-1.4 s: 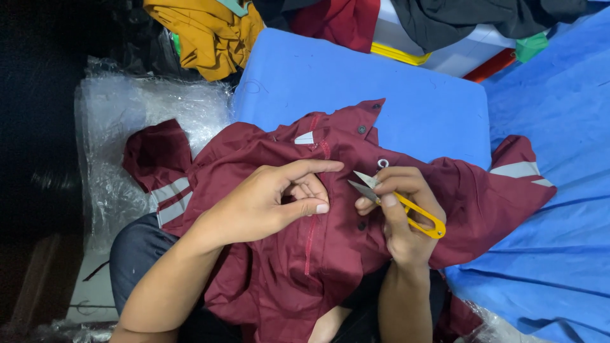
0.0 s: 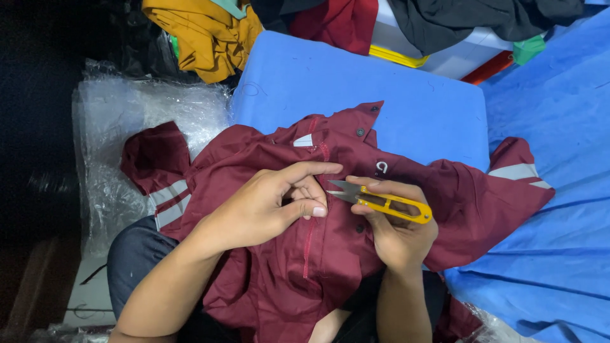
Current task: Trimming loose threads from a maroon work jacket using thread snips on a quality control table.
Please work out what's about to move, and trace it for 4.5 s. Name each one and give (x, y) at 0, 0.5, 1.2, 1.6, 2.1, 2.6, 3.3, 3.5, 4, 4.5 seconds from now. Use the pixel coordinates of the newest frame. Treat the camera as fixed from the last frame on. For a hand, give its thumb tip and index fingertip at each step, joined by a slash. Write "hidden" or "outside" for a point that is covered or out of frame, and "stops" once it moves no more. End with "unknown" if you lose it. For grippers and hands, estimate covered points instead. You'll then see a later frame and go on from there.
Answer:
yellow thread snips: (381, 201) (384, 204) (383, 210) (382, 212) (385, 213) (394, 209) (395, 204) stops
left hand: (325, 211)/(340, 168) (322, 210)/(341, 169) (323, 205)/(322, 190) (322, 211)/(316, 200) (321, 209)/(318, 198) (238, 163)/(242, 162) (308, 197)/(331, 200) (296, 212)/(306, 225) (330, 215)/(329, 202) (307, 208)/(315, 215)
right hand: (355, 204)/(372, 185) (356, 199)/(370, 191) (356, 218)/(366, 198) (357, 222)/(365, 207) (358, 225)/(368, 217) (386, 208)/(383, 202) (388, 200)/(384, 195) stops

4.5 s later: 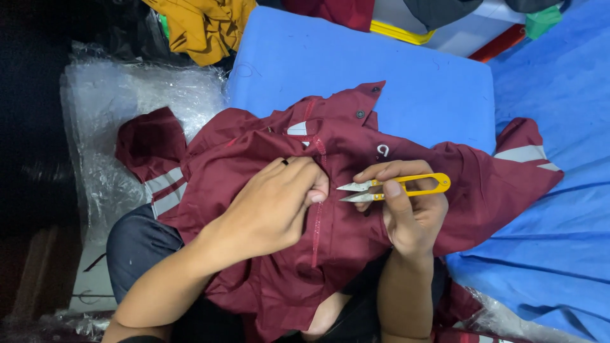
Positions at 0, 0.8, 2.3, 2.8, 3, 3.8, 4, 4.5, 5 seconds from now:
left hand: (304, 194)/(313, 201) (344, 214)/(329, 184) (317, 184)/(303, 199) (333, 201)/(336, 199) (335, 199)/(334, 200) (327, 194)/(324, 201) stops
right hand: (391, 181)/(383, 178) (399, 185)/(399, 165) (388, 188)/(391, 174) (387, 187)/(389, 173) (386, 187)/(388, 173) (385, 192)/(384, 174) (381, 194)/(382, 176) (379, 191)/(381, 176) (382, 189)/(382, 176)

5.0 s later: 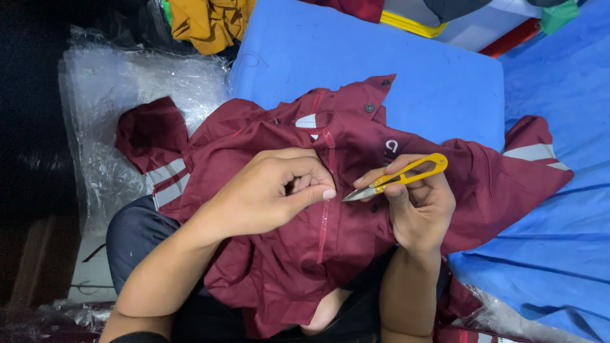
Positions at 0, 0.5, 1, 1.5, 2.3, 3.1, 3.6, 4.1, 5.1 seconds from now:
yellow thread snips: (397, 178) (396, 178) (393, 185) (393, 190) (387, 192) (380, 203) (415, 179) (390, 198) (395, 189)
left hand: (332, 193)/(328, 195) (336, 201)/(339, 200) (333, 212)/(328, 216) (331, 211)/(329, 213) (331, 210)/(325, 216) (324, 194)/(328, 196) (324, 211)/(334, 217) (316, 198)/(325, 211) (333, 212)/(330, 216)
right hand: (391, 185)/(391, 172) (390, 184)/(389, 171) (388, 193)/(387, 174) (390, 201)/(385, 180) (382, 208)/(379, 183) (374, 214)/(375, 208) (426, 183)/(412, 167) (393, 209)/(384, 187) (394, 192)/(390, 177)

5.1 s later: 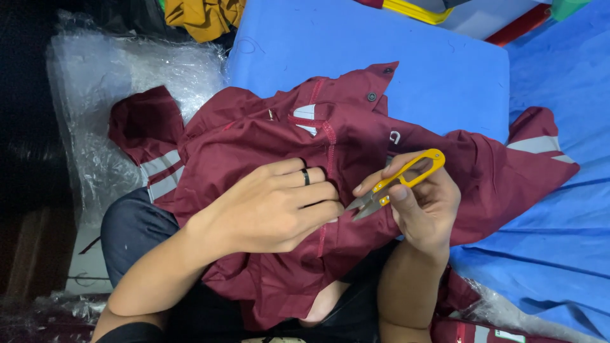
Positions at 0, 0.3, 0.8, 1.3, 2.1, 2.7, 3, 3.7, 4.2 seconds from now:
yellow thread snips: (396, 183) (396, 186) (391, 189) (385, 193) (381, 196) (389, 185) (393, 181) (381, 198) (379, 199)
left hand: (332, 207)/(329, 210) (335, 210)/(327, 207) (331, 210)/(324, 210) (328, 211)/(324, 217) (329, 216)/(324, 219) (321, 204)/(330, 198) (336, 218)/(329, 219) (325, 222)/(322, 224) (328, 224)/(323, 221)
right hand: (395, 186)/(392, 170) (395, 194)/(390, 176) (383, 202)/(383, 179) (372, 206)/(375, 186) (366, 205)/(372, 215) (386, 195)/(384, 173) (392, 187)/(388, 168) (369, 214)/(371, 193) (365, 214)/(370, 195)

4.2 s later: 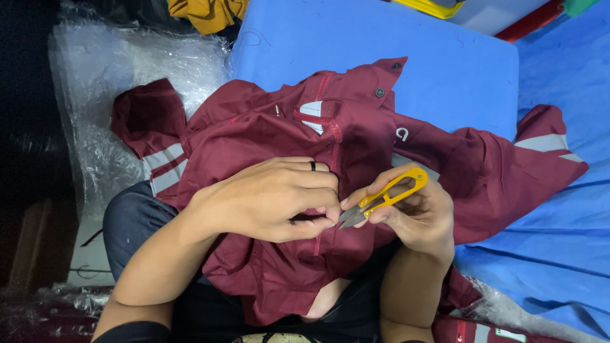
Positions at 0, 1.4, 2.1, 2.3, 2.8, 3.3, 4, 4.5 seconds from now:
yellow thread snips: (385, 196) (411, 228) (428, 211) (438, 161) (418, 129) (419, 181) (402, 209) (446, 241)
maroon work jacket: (338, 183) (335, 185) (345, 157) (343, 133) (332, 146) (333, 160) (331, 161) (332, 166)
left hand: (334, 220)/(328, 218) (266, 120)/(245, 131) (270, 32)/(266, 41) outside (356, 153)/(346, 146) (324, 218)/(338, 116) (277, 219)/(323, 122) (347, 214)/(352, 135)
right hand: (371, 212)/(376, 192) (368, 221)/(400, 231) (390, 192)/(397, 209) (399, 142)/(411, 169) (381, 124)/(401, 144) (365, 174)/(394, 198) (364, 210)/(398, 225) (425, 215)/(391, 218)

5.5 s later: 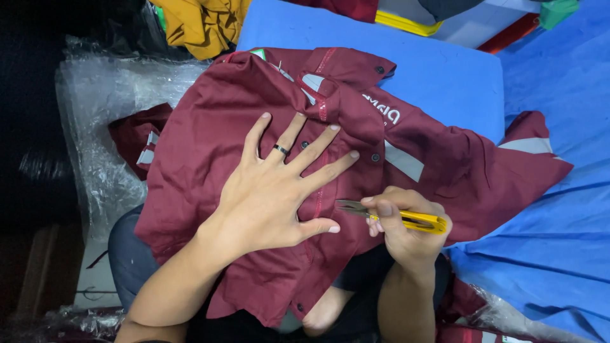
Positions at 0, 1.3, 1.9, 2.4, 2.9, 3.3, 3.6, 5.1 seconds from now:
left hand: (340, 230)/(353, 156) (313, 191)/(319, 200) (324, 190)/(324, 199) (329, 201)/(322, 215) (316, 210)/(311, 218) (321, 202)/(315, 217) (322, 194)/(321, 211) (209, 136)/(251, 114)
right hand: (379, 200)/(369, 201) (394, 239)/(387, 200) (373, 222)/(373, 207) (365, 219)/(368, 219) (360, 232)/(368, 206) (357, 224)/(369, 207) (360, 215)/(366, 210) (358, 224)/(362, 208)

